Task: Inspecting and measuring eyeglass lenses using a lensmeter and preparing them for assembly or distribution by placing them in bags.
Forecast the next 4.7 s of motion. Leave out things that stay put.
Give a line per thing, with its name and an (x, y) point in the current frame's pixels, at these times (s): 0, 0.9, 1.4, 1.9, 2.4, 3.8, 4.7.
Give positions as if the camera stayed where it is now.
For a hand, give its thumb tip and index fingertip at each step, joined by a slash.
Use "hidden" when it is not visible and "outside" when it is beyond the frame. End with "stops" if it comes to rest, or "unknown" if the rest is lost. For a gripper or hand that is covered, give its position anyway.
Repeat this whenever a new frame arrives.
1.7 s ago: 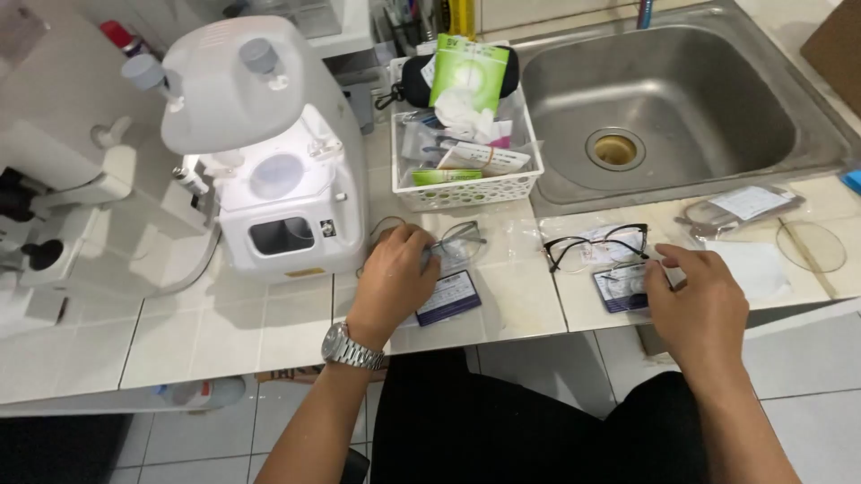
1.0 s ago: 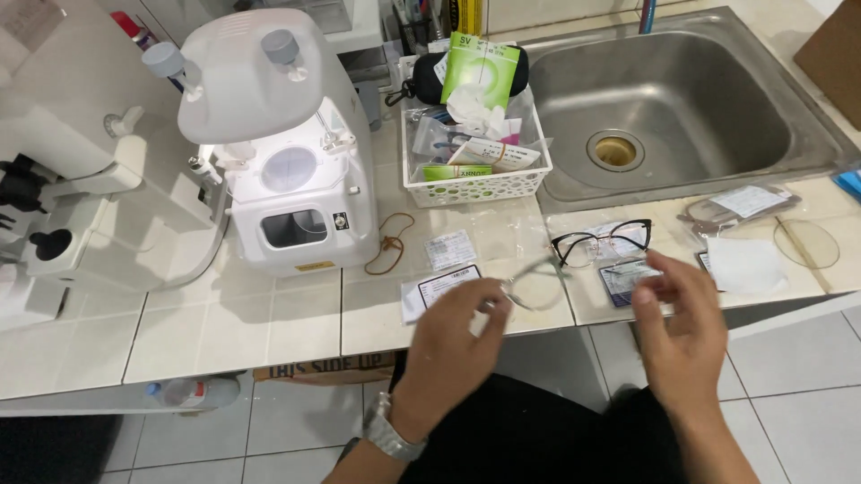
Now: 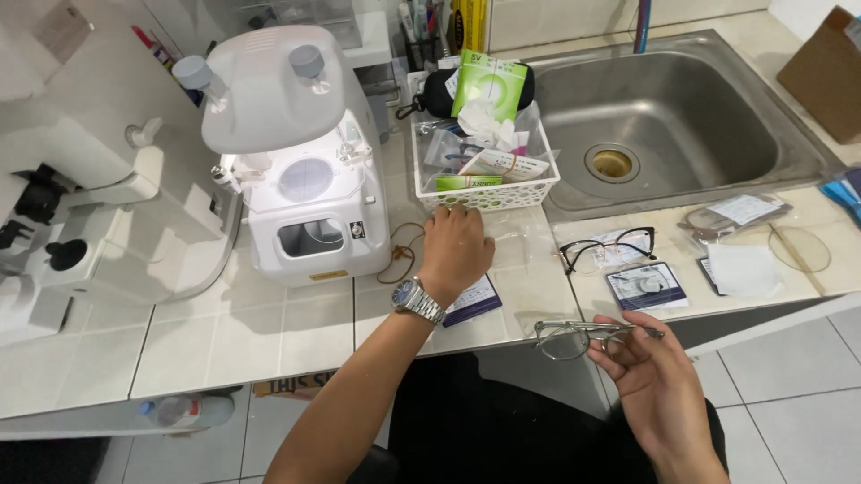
gray thin-framed eyeglasses: (592, 337) (609, 286) (592, 300) (530, 298) (499, 309) (490, 423) (388, 356)
clear zip bag with white label: (509, 245) (471, 286) (496, 319) (479, 345) (463, 350) (476, 439) (378, 367)
purple and white lens envelopes: (472, 301) (472, 301) (472, 301) (472, 301) (472, 301) (472, 301) (457, 314)
left hand: (482, 237)/(471, 235) (490, 277)/(487, 274) (498, 308)/(508, 294) (507, 314)/(510, 288) (488, 314)/(488, 289) (480, 389)/(507, 401) (371, 348)/(390, 321)
right hand: (638, 329)/(626, 318) (668, 291)/(662, 284) (640, 277)/(626, 271) (535, 280)/(528, 268) (509, 302)/(494, 272) (506, 353)/(488, 343) (489, 308)/(450, 306)

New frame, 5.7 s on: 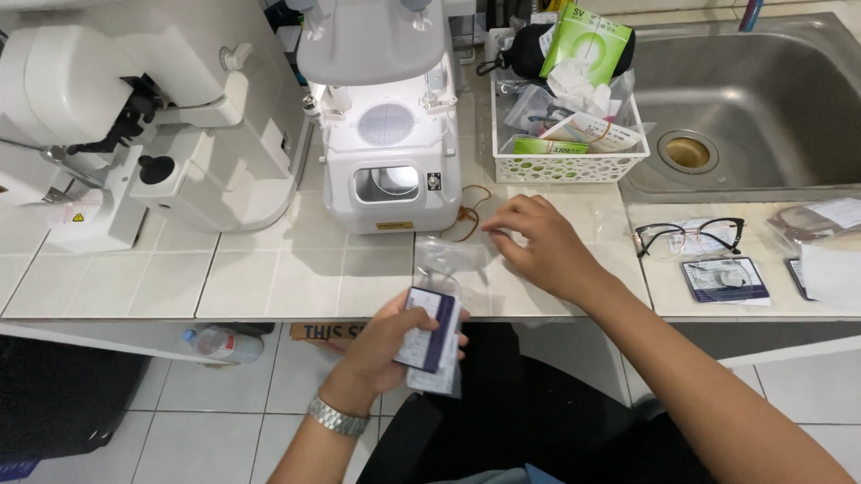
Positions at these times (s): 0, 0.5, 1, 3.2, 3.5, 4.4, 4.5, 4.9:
gray thin-framed eyeglasses: (439, 312) (428, 284) (451, 269) hidden (701, 197) outside outside (587, 206)
clear zip bag with white label: (441, 309) (431, 293) (459, 283) hidden (699, 180) outside outside (604, 218)
purple and white lens envelopes: (426, 329) (423, 313) (463, 307) hidden (698, 233) outside outside (599, 238)
brown rubber band: (475, 198) (478, 202) (524, 238) hidden hidden (687, 210) (687, 210) (608, 241)
brown rubber band: (461, 225) (461, 225) (522, 241) hidden hidden (479, 258) stops
left hand: (436, 325)/(450, 299) (431, 288)/(456, 272) (470, 284)/(488, 264) unknown
right hand: (496, 236)/(484, 231) (495, 217)/(501, 221) (542, 227)/(532, 211) outside outside outside outside (840, 270)/(816, 270)

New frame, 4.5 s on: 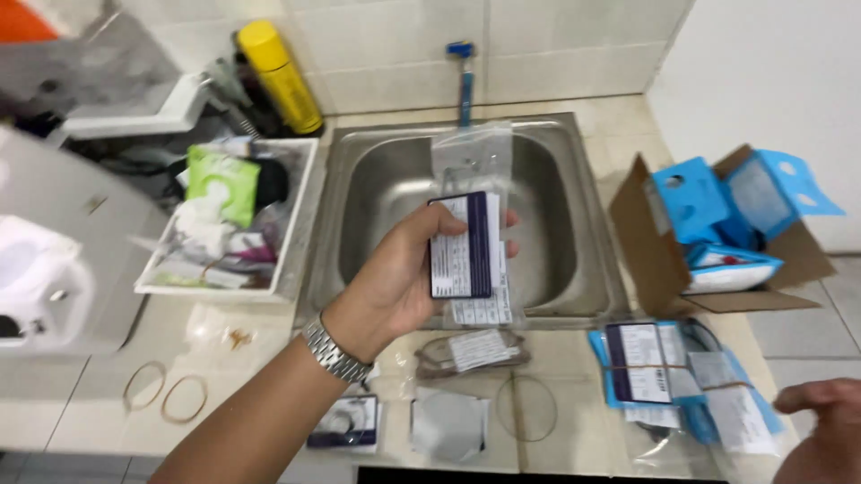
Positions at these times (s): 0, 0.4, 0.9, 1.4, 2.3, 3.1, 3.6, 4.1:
gray thin-framed eyeglasses: (474, 186) (105, 385) (9, 424) (118, 432) outside outside outside (168, 421)
clear zip bag with white label: (476, 208) (133, 394) (36, 438) (127, 454) outside outside outside (167, 421)
purple and white lens envelopes: (461, 246) (126, 422) (16, 470) outside outside outside outside (152, 475)
brown rubber band: (184, 398) (170, 407) (157, 416) (116, 423) outside outside outside outside
left hand: (465, 224)/(501, 214) (125, 404)/(118, 390) (11, 443)/(50, 395) (124, 446)/(177, 412) outside outside outside outside
right hand: (841, 440)/(839, 387) (325, 469)/(300, 469) (185, 415)/(194, 407) (140, 409)/(145, 414) outside outside outside/(86, 475) outside/(172, 462)

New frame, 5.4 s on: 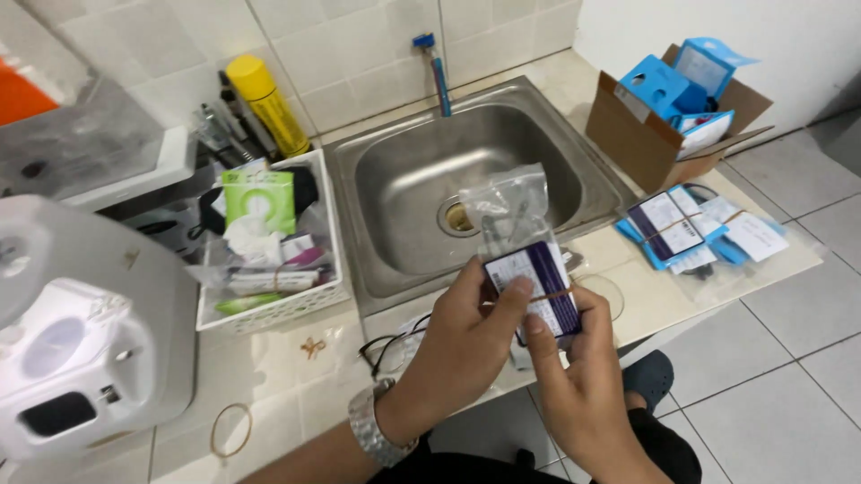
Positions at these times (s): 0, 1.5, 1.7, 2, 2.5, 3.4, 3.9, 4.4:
clear zip bag with white label: (517, 235) (588, 41) hidden hidden hidden (523, 81) stops
purple and white lens envelopes: (533, 289) (559, 56) (542, 70) stops
black-framed eyeglasses: (397, 347) (397, 347) (397, 347) (397, 347) (407, 331) (289, 378) (299, 374) (283, 385)
clear zip bag with white label: (416, 339) (416, 339) (416, 339) (416, 339) (410, 334) (300, 380) (311, 374) (306, 374)
purple and white lens envelopes with a lens: (448, 376) (448, 376) (448, 376) (448, 376) (434, 377) (372, 413) (355, 409) (325, 417)
left hand: (522, 280)/(527, 277) (579, 42)/(545, 43) (551, 116)/(526, 88) (367, 357)/(368, 330) (387, 348)/(372, 317) (235, 363)/(257, 340) (262, 356)/(262, 343) (261, 367)/(226, 340)
right hand: (538, 320)/(550, 294) (824, 387)/(795, 366) (769, 372)/(748, 361) (586, 410)/(569, 399) (430, 411)/(448, 344) (366, 458)/(361, 369) (338, 448)/(349, 372) (310, 448)/(332, 381)

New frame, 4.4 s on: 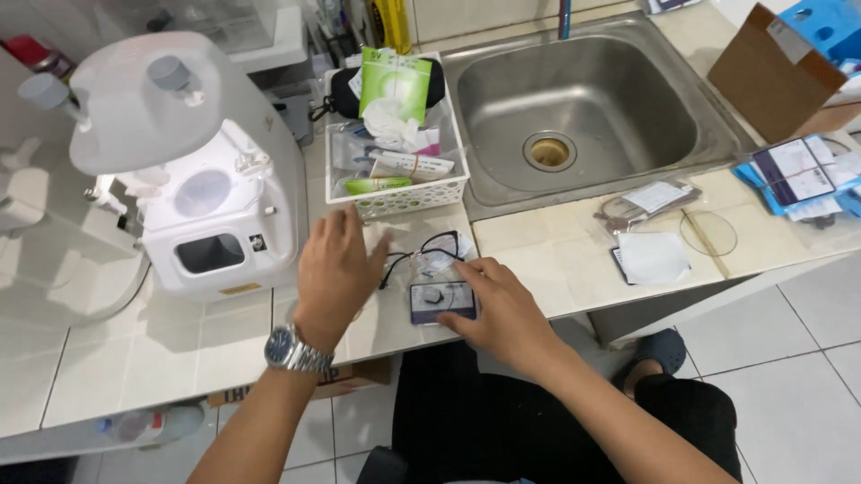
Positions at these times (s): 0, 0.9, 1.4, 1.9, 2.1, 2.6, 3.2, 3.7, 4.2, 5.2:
black-framed eyeglasses: (421, 258) (366, 264) (390, 268) stops
purple and white lens envelopes with a lens: (443, 300) (435, 282) (411, 292) stops
white tissue: (654, 257) (666, 246) (677, 261) (658, 297) (646, 303) (647, 266) (627, 241) (685, 311) (734, 365) (675, 339)
purple and white lens envelopes: (620, 265) (620, 265) (620, 265) (647, 261) (649, 261) (617, 262) (556, 282) (565, 285) stops
brown-framed eyeglasses: (647, 204) (647, 204) (647, 204) (647, 204) (647, 204) (647, 204) (653, 205) (608, 279) (607, 292) (618, 308)
clear zip bag with white label: (651, 200) (651, 200) (651, 200) (651, 200) (651, 200) (651, 200) (657, 202) (611, 284) (613, 296) (603, 309)
left hand: (390, 244)/(360, 213) (466, 305)/(468, 245) (608, 294)/(604, 263) (639, 284)/(595, 256) (612, 270)/(600, 251) (616, 274)/(582, 258) (537, 285)/(539, 262) (621, 329)/(646, 194) (646, 366)/(632, 271) (608, 342)/(624, 251)
right hand: (448, 314)/(462, 263) (652, 262)/(676, 215) (688, 263)/(692, 218) (668, 294)/(656, 269) (660, 294)/(642, 267) (638, 267)/(645, 254) (624, 244)/(622, 217) (650, 270)/(627, 261) (699, 311)/(676, 289) (663, 308)/(661, 282)

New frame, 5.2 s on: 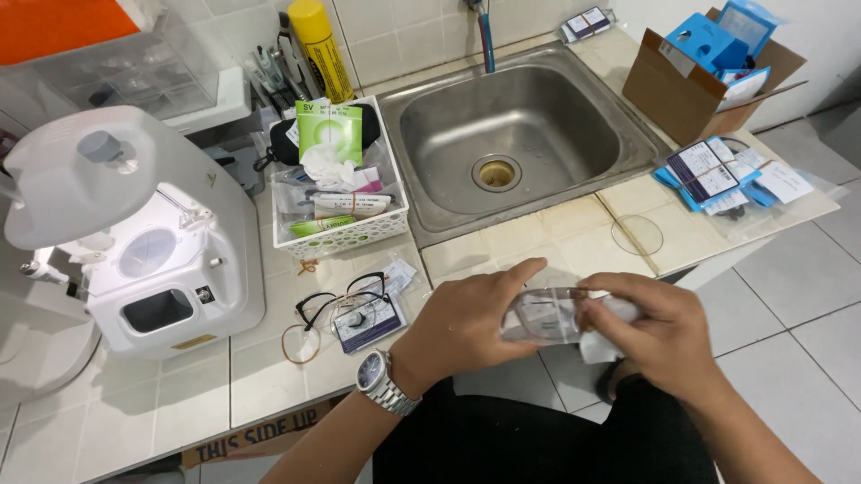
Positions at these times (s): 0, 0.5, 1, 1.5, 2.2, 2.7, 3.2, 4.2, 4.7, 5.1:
white tissue: (601, 336) (720, 300) (594, 339) (489, 282) (475, 284) stops
brown-framed eyeglasses: (558, 313) (660, 275) (543, 292) (424, 317) (501, 359) (545, 419) (463, 428) (475, 465) (479, 463) (496, 440)
clear zip bag with white label: (541, 316) (521, 267) (462, 274) stops
left hand: (542, 347)/(543, 260) (532, 281)/(503, 220) (491, 300)/(506, 285) (356, 309)/(366, 320) (414, 334)/(429, 330) (442, 383)/(457, 366) (433, 421)/(468, 378) (481, 439)/(460, 460) (471, 432)/(473, 439) (483, 458)/(483, 456)
right hand: (588, 308)/(584, 285) (739, 257)/(750, 248) (591, 288)/(587, 282) (506, 271)/(491, 257) (590, 357)/(530, 350) (632, 434)/(588, 391) outside/(491, 467) (488, 439)/(479, 429) (483, 473)/(465, 444) (494, 455)/(479, 443)

